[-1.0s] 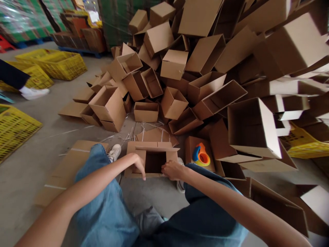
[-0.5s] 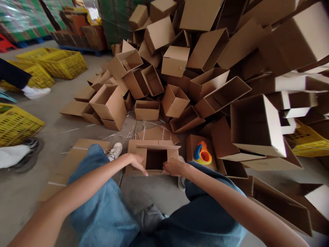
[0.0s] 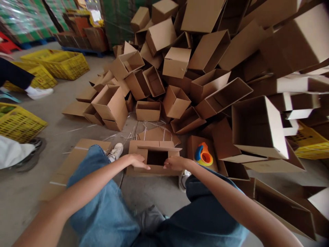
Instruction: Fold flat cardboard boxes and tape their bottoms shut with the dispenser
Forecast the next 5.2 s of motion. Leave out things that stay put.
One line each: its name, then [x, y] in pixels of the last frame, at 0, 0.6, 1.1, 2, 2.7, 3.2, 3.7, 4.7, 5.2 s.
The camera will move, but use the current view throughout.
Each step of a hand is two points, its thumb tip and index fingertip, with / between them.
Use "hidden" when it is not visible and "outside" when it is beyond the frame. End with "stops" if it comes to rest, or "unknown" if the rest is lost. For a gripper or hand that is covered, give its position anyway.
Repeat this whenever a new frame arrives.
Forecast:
left hand: [151, 169]/[143, 166] [151, 171]/[143, 167] [146, 170]/[143, 162] [153, 175]/[147, 178] [148, 172]/[145, 169] unknown

